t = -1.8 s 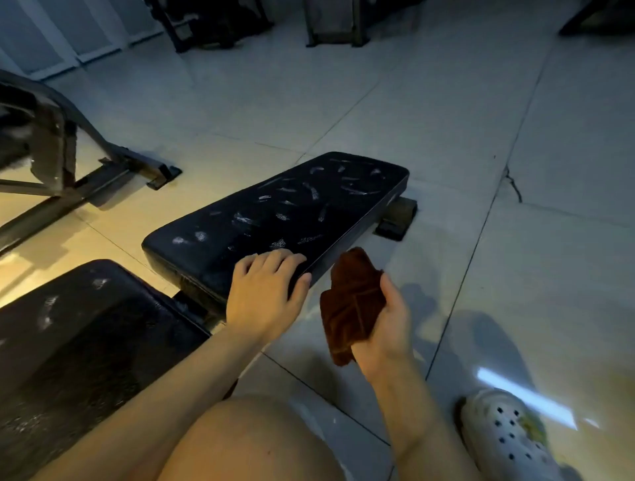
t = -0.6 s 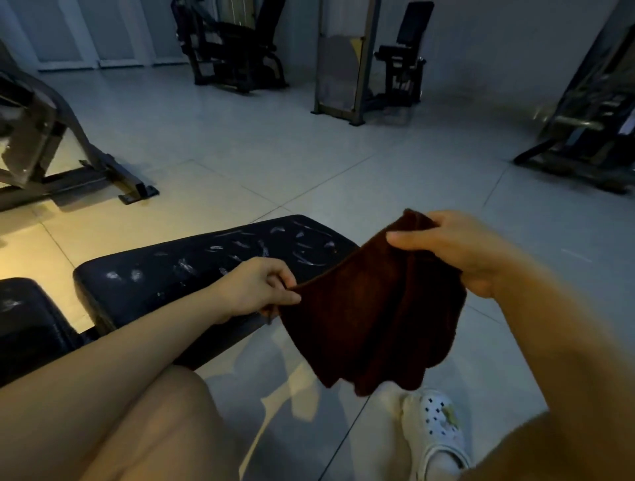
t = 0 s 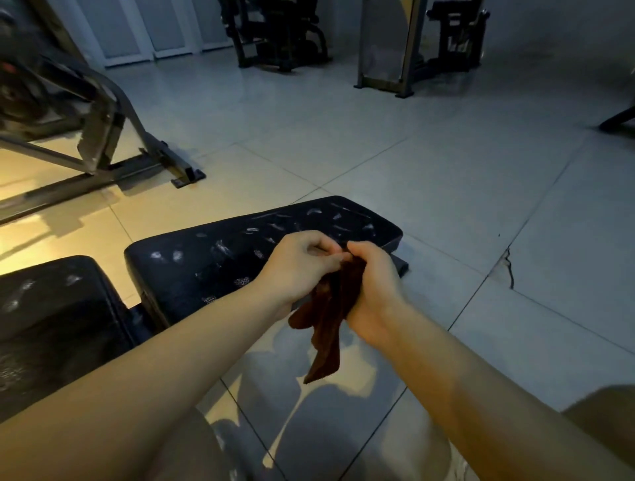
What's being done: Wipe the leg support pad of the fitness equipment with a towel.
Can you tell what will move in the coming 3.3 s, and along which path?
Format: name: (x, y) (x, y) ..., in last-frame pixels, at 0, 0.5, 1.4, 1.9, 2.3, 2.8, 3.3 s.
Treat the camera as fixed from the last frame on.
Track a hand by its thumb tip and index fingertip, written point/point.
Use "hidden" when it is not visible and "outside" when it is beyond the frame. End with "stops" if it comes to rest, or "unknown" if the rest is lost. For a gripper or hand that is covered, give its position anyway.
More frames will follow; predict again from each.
dark brown towel: (329, 307) (334, 303) (283, 344) (286, 359) (267, 306) (348, 287) (353, 290)
left hand: (345, 253)/(346, 255) (350, 275)/(357, 263) (250, 311)/(267, 296) (235, 323)/(244, 307) (242, 308)/(256, 299) (297, 284)/(292, 273) (322, 268)/(320, 253)
right hand: (345, 245)/(321, 252) (376, 224)/(333, 227) (326, 311)/(322, 302) (311, 296)/(309, 291) (285, 289)/(312, 281) (346, 257)/(364, 262) (346, 259)/(364, 260)

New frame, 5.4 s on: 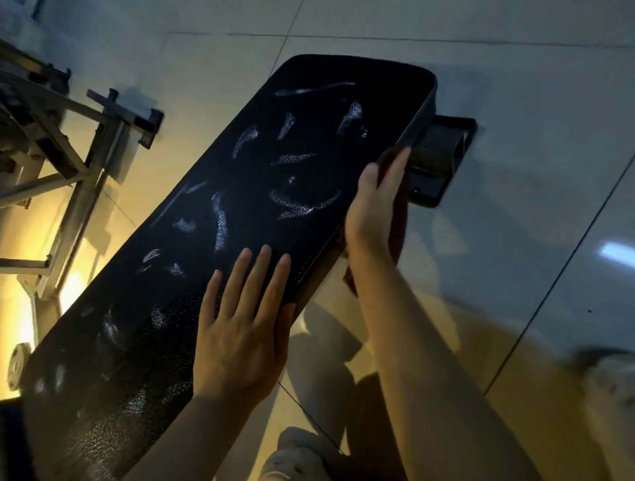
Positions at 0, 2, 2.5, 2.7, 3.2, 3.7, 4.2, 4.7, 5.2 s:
dark brown towel: (391, 218) hidden hidden hidden (400, 201) (324, 328) outside outside outside
left hand: (288, 301)/(280, 257) (287, 311)/(280, 262) (285, 302)/(279, 261) (289, 321)/(279, 263) (284, 300)/(280, 257) (233, 382)/(258, 314) outside/(109, 457) outside outside

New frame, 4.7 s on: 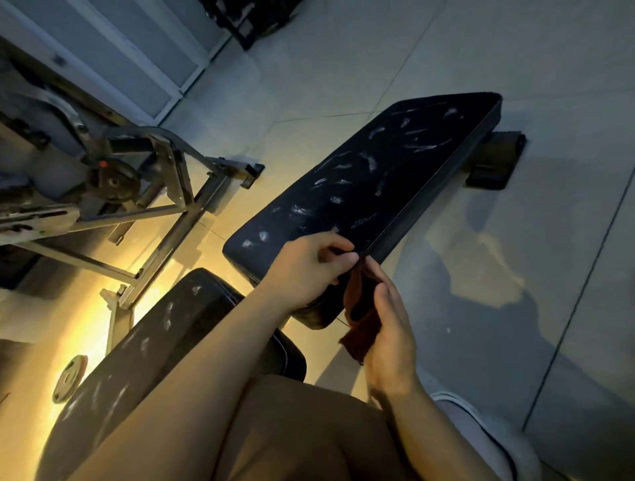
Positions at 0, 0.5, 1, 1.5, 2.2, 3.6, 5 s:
dark brown towel: (360, 307) (346, 303) (363, 318) (338, 292) (387, 261) (434, 209) (483, 146)
left hand: (355, 251)/(357, 245) (338, 266)/(345, 256) (326, 300)/(336, 294) (296, 318)/(305, 312) (302, 265)/(297, 267) (416, 185)/(404, 181) (431, 188)/(413, 173)
right hand: (372, 281)/(359, 258) (370, 277)/(360, 255) (421, 286)/(416, 279) (353, 255)/(383, 237) (384, 219)/(411, 212) (399, 191)/(430, 179) (482, 109)/(495, 117)

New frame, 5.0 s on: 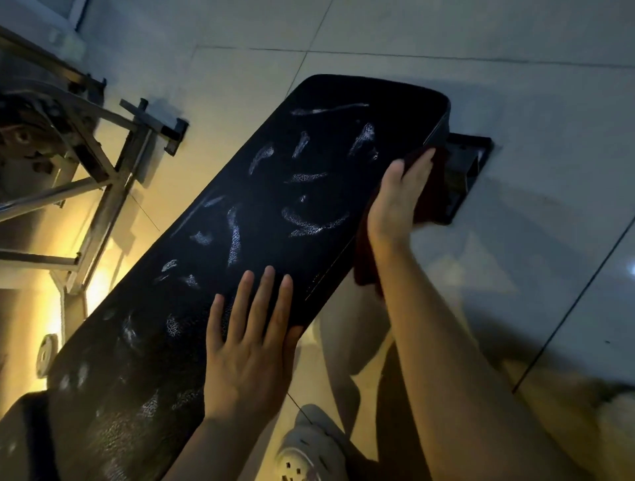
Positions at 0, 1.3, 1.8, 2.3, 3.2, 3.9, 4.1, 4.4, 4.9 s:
dark brown towel: (402, 210) (414, 156) (396, 170) (362, 223) (401, 193) (264, 383) (214, 459) outside outside
left hand: (298, 324)/(283, 278) (295, 322)/(281, 281) (295, 325)/(280, 280) (295, 323)/(281, 281) (295, 322)/(281, 280) (130, 479)/(136, 420) outside/(108, 461) outside outside
right hand: (398, 158)/(431, 151) (429, 126)/(455, 123) (393, 141)/(433, 125) (372, 197)/(409, 178) (406, 167)/(429, 163) (224, 390)/(281, 340) outside/(223, 409) outside/(185, 459) outside/(180, 467)

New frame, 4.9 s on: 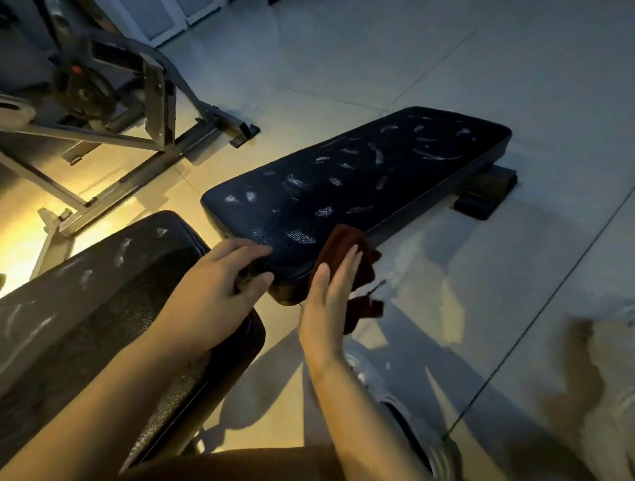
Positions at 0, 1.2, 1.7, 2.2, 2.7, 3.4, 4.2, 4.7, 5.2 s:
dark brown towel: (347, 270) (365, 138) (428, 239) (332, 284) (319, 247) (329, 250) (334, 227) (352, 222) (317, 243)
left hand: (269, 270)/(273, 237) (461, 242)/(340, 183) (381, 283)/(391, 271) (282, 251)/(288, 243) (270, 248)/(275, 227) (262, 202)/(254, 167) (210, 276)/(208, 247) stops
right hand: (322, 263)/(354, 242) (381, 42)/(341, 30) (439, 149)/(414, 84) (389, 243)/(373, 250) (357, 189)/(369, 178) (392, 212)/(370, 178) (287, 212)/(292, 185) (315, 201)/(311, 179) (253, 236)/(250, 207)

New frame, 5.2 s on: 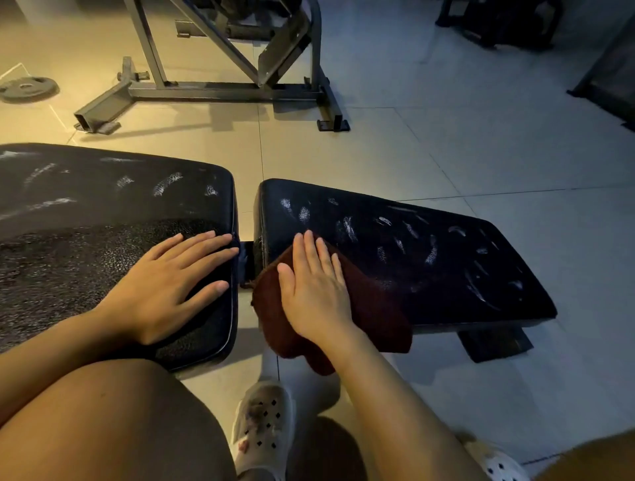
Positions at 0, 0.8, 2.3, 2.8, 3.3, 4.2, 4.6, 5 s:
dark brown towel: (329, 307) (326, 311) (389, 300) (320, 310) (387, 303) (338, 318) (335, 313) (311, 302)
right hand: (283, 262)/(298, 230) (283, 278)/(290, 242) (374, 261)/(395, 244) (278, 265)/(307, 234) (361, 259)/(390, 248) (289, 307)/(287, 269) (337, 301)/(353, 275) (275, 286)/(298, 250)

